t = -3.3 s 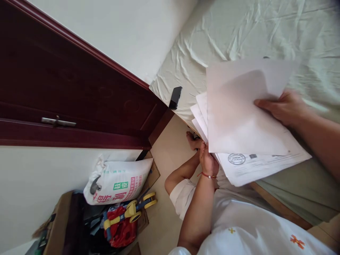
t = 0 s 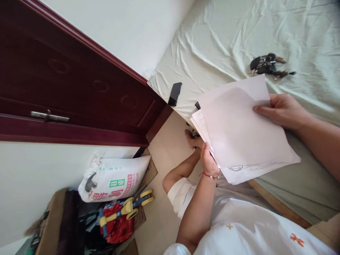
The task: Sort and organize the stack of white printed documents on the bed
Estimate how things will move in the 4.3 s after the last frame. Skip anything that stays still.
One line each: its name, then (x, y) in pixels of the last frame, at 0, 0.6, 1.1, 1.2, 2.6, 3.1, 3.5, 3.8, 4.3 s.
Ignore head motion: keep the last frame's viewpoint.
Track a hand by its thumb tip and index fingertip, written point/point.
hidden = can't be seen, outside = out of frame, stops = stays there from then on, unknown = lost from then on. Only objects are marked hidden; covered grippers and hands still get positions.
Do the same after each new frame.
stack of white printed documents: (242, 130) (241, 132) (244, 124) (251, 119) (243, 134) (242, 135) (241, 136) (239, 137) (246, 140)
right hand: (252, 112)/(250, 109) (249, 114)/(249, 112) (265, 93)/(265, 96) (270, 90)/(268, 90) (249, 110)/(261, 115) (248, 111)/(262, 115) (247, 111)/(262, 115) (248, 110)/(246, 99) (251, 108)/(249, 114)

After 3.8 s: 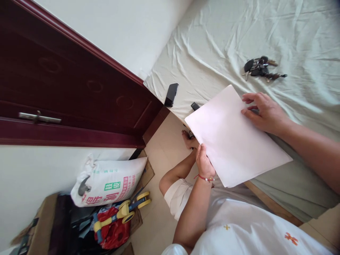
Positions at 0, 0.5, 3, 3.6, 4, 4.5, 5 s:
stack of white printed documents: (234, 137) (240, 140) (261, 140) (263, 133) (261, 132) (264, 147) (233, 137)
left hand: (204, 142)/(206, 139) (207, 147)/(209, 143) (203, 122)/(200, 121) (197, 121)/(206, 114) (200, 124)/(209, 117) (194, 128)/(194, 125) (208, 141)/(215, 140)
right hand: (243, 111)/(240, 101) (245, 110)/(243, 116) (242, 101)/(245, 107) (241, 95)/(242, 100) (241, 95)/(238, 98) (249, 103)/(248, 104) (238, 99)/(237, 102)

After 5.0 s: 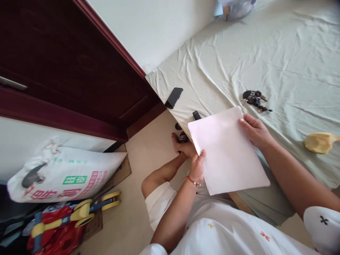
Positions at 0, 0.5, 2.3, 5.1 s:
stack of white printed documents: (227, 150) (225, 143) (237, 137) (236, 141)
right hand: (237, 120)/(235, 122) (238, 125)/(240, 126) (268, 114)/(264, 118) (261, 116)/(264, 112)

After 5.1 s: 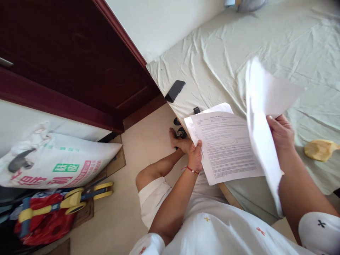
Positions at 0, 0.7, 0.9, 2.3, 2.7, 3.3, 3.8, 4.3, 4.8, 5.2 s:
stack of white printed documents: (236, 142) (228, 141) (228, 141) (234, 142) (235, 144) (230, 143) (229, 144) (230, 144) (236, 137) (240, 138)
right hand: (266, 118)/(268, 114) (245, 126)/(249, 123) (244, 125)/(249, 120) unknown

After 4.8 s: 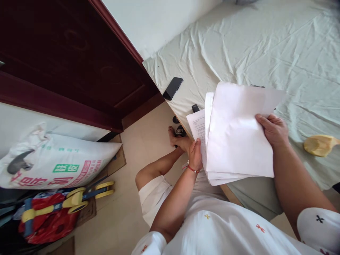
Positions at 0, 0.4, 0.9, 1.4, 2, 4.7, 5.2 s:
stack of white printed documents: (235, 135) (239, 135) (242, 135) (231, 139) (228, 140) (227, 150) (227, 151)
right hand: (253, 117)/(257, 118) (266, 113)/(268, 116) (263, 114)/(273, 123) (248, 120)/(248, 119) (244, 121)/(242, 122) (265, 198)/(255, 199) (278, 195)/(261, 201)

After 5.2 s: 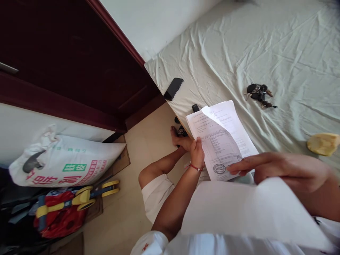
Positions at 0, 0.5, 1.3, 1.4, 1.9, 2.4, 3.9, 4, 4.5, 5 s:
stack of white printed documents: (226, 150) (234, 152) (226, 141) (225, 141) (228, 143) (224, 123) (231, 154) (230, 156) (233, 161) (232, 160)
left hand: (200, 135)/(203, 137) (202, 139)/(202, 140) (199, 138)/(204, 136) (200, 138)/(204, 136) (202, 143)/(207, 138) (190, 125)/(193, 116) (208, 139)/(206, 131) (210, 140)/(208, 134) (216, 141)/(212, 133) (213, 143)/(210, 134)
right hand: (276, 193)/(259, 199) (241, 129)/(252, 135) (236, 119)/(244, 123) (235, 119)/(240, 121) (238, 126)/(237, 124) (245, 115)/(246, 109) (248, 124)/(246, 117) (240, 119)/(234, 111) (207, 127)/(202, 130) (201, 130)/(196, 131)

